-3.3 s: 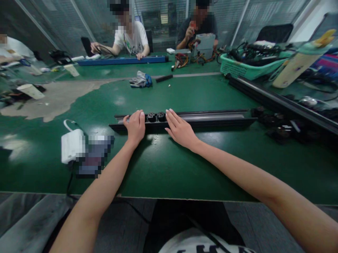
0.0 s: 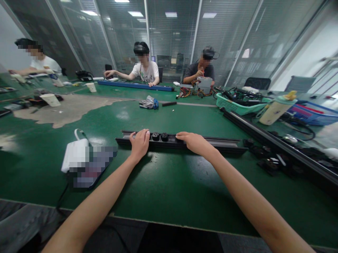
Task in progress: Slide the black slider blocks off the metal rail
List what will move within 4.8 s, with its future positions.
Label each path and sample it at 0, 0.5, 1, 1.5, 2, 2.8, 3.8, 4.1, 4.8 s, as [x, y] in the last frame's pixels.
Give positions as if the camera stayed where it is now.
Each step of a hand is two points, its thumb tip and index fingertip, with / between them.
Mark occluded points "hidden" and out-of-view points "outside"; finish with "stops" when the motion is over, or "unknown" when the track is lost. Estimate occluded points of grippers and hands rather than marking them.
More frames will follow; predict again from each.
black slider block: [179, 139] [182, 138] [183, 139] [184, 139] [185, 139] [189, 139] [190, 139] [191, 139] [193, 139]
right hand: [188, 141]/[174, 139] [191, 140]/[177, 139] [191, 142]/[178, 138] [193, 142]/[179, 139] [195, 142]/[181, 139] [199, 142]/[185, 139] [190, 140]/[186, 138] [192, 140]/[188, 138] [194, 141]/[189, 138]

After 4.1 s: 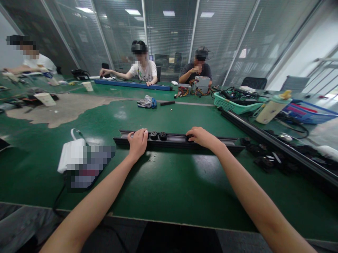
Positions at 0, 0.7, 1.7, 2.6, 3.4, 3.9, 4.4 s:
black slider block: [189, 138] [191, 138] [194, 138] [195, 138] [196, 138] [197, 138] [199, 138]
right hand: [190, 139]/[185, 137] [191, 139]/[187, 137] [194, 140]/[190, 138] [196, 140]/[191, 138] [197, 140]/[192, 139] [199, 140]/[194, 139] [202, 140]/[196, 139]

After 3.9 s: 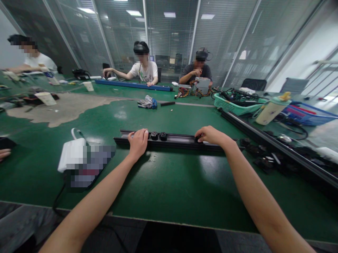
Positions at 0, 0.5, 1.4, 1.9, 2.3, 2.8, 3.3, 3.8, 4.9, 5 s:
black slider block: [198, 138] [200, 138] [202, 138] [203, 137] [203, 136] [202, 136] [202, 136] [203, 136] [205, 137] [205, 137]
right hand: [199, 140]/[194, 139] [202, 141]/[197, 139] [204, 141]/[199, 139] [201, 140]/[200, 139] [201, 140]/[199, 140] [200, 140]/[199, 140] [199, 140]/[199, 140] [200, 140]/[200, 140] [204, 140]/[203, 140] [204, 140]/[203, 140]

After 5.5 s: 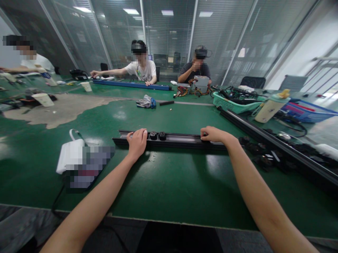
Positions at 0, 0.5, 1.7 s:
right hand: [203, 138]/[202, 139] [205, 140]/[203, 140] [210, 140]/[213, 138]

